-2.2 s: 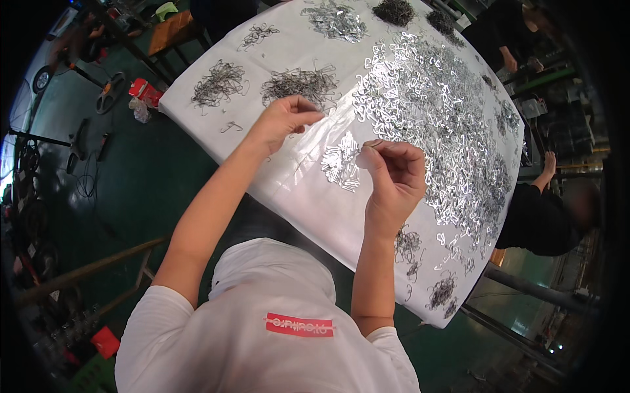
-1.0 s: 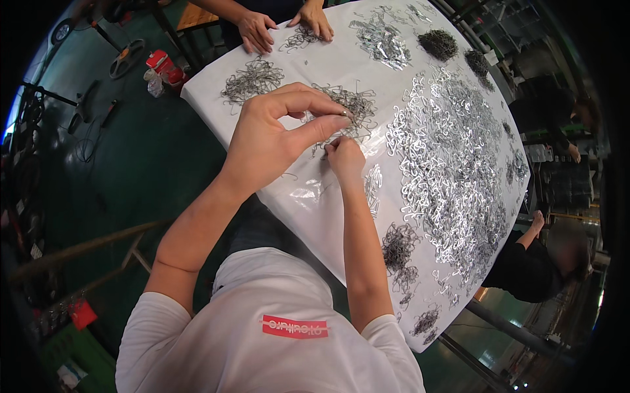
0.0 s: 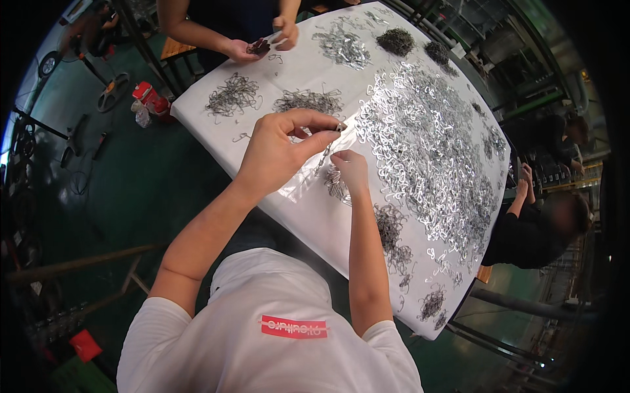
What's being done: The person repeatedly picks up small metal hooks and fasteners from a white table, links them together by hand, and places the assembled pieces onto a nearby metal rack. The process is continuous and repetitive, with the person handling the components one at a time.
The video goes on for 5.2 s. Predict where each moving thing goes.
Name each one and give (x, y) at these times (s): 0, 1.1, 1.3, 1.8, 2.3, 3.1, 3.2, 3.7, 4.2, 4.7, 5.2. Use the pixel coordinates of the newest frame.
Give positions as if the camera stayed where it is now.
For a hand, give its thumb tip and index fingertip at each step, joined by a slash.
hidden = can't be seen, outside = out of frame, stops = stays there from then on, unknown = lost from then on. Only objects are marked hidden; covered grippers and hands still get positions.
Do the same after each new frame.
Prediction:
chain of linked metal hooks: (326, 152) (284, 258) (286, 259) (289, 250) (292, 257) (299, 253) (300, 252) (301, 254) (287, 248) (288, 245) (280, 246)
flat silver metal link: (340, 127) (297, 239) (290, 244) (278, 239) (295, 255) hidden hidden hidden hidden hidden hidden
dark wire hook: hidden hidden hidden hidden (300, 264) (306, 257) (306, 258) (305, 257) (295, 251) (291, 246) (296, 243)
flat silver metal link: hidden hidden hidden hidden hidden hidden hidden hidden (317, 169) (291, 177) (294, 194)
left hand: (330, 138)/(335, 127) (292, 247)/(299, 237) (279, 252)/(285, 244) (274, 239)/(280, 236) (289, 258)/(294, 252) (311, 204)/(314, 198) (323, 187)/(325, 183) (336, 174)/(332, 168) (319, 166)/(317, 164) (294, 187)/(293, 178) (303, 198)/(300, 190)
right hand: (334, 156)/(335, 158) (351, 231)/(353, 225) (348, 230)/(350, 226) (327, 232)/(332, 230) (307, 263)/(307, 258) (303, 259)/(306, 258) (304, 259)/(307, 257) (303, 258)/(306, 257) (295, 254)/(297, 253) (290, 247)/(292, 246) (295, 247)/(297, 246)

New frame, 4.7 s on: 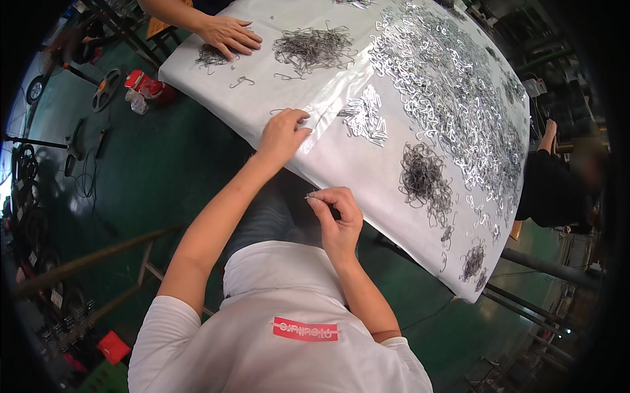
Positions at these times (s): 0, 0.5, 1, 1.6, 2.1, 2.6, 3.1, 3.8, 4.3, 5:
chain of linked metal hooks: (308, 196) (299, 200) (300, 198) (305, 191) (300, 193) (292, 197) (281, 204) (288, 193) (282, 200) (308, 197)
dark wire hook: (312, 197) (318, 193) (318, 191) (310, 189) (306, 191) (301, 192) (291, 200) hidden hidden hidden
flat silver metal link: (303, 120) (309, 136) (316, 156) (305, 179) (304, 183) (294, 182) (294, 188) (295, 192) (302, 195) (312, 195)
dark wire hook: hidden hidden hidden hidden hidden hidden hidden (350, 127) (332, 178) (320, 188)
left hand: (308, 131)/(306, 121) (321, 144)/(316, 135) (312, 164)/(312, 156) (302, 186)/(300, 176) (298, 188)/(298, 179) (289, 185)/(289, 176) (288, 189)/(289, 182) (289, 197)/(289, 191) (295, 202)/(296, 195) (303, 198)/(305, 191)
right hand: (312, 199)/(314, 196) (318, 198)/(320, 197) (318, 195)/(320, 195) (307, 194)/(311, 195) (303, 194)/(307, 194) (302, 197)/(305, 195) (289, 204)/(293, 201) (350, 131)/(354, 131) (334, 170)/(334, 171) (321, 188)/(325, 189)

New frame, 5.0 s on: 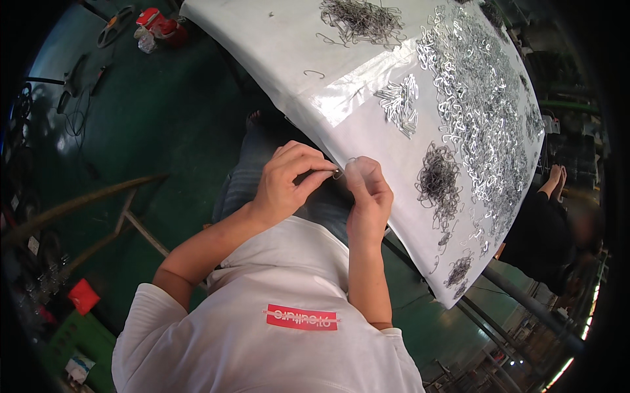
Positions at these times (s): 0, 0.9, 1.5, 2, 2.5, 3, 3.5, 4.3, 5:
chain of linked metal hooks: (332, 174) (339, 178) (328, 181) (334, 170) (308, 150) (314, 162) (313, 172) (324, 178) (358, 183)
dark wire hook: (346, 167) (350, 186) (343, 179) (341, 168) hidden hidden hidden hidden hidden
flat silver metal link: hidden hidden (378, 89) (348, 156) (335, 153) (334, 164) (337, 174) (347, 179) hidden
dark wire hook: hidden hidden hidden hidden hidden (329, 46) (333, 49) (356, 187) (371, 193)
left hand: (325, 174)/(330, 167) (372, 98)/(378, 93) (371, 96)/(369, 92) (343, 158)/(343, 153) (326, 157)/(328, 150) (326, 169)/(329, 162) (332, 176)/(332, 169) (336, 183)/(342, 173) (362, 135)/(371, 123)
right hand: (348, 167)/(351, 170) (347, 184)/(355, 182) (343, 180)/(347, 180) (340, 170)/(347, 168) (344, 147)/(351, 139) (331, 46)/(339, 45) (331, 53)/(340, 53) (365, 184)/(361, 177) (366, 191)/(371, 190)

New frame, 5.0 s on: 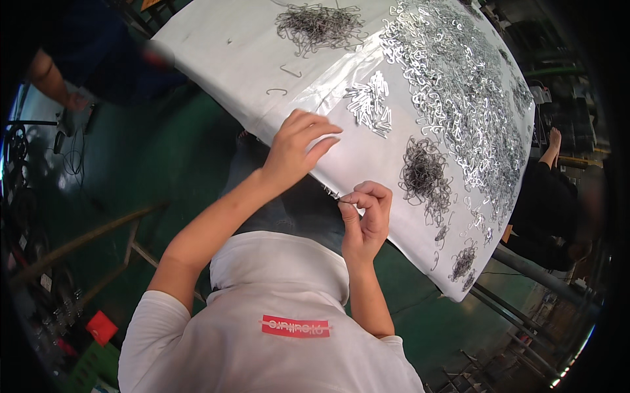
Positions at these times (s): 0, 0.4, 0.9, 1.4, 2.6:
chain of linked metal hooks: (331, 194) (335, 192) (321, 185) (316, 184) (304, 185)
dark wire hook: (345, 201) (345, 199) (334, 186) (328, 182) hidden
flat silver metal link: hidden hidden (345, 162) (329, 170) (326, 184)
dark wire hook: (290, 72) (290, 72) (290, 72) (290, 72) (332, 197)
left hand: (331, 144)/(337, 131) (352, 119)/(356, 118) (340, 163)/(340, 157) (319, 175)/(321, 166) (318, 187)/(322, 173)
right hand: (339, 201)/(344, 199) (342, 200)/(346, 198) (333, 189)/(337, 185) (323, 182)/(328, 173) (343, 186)/(341, 185)

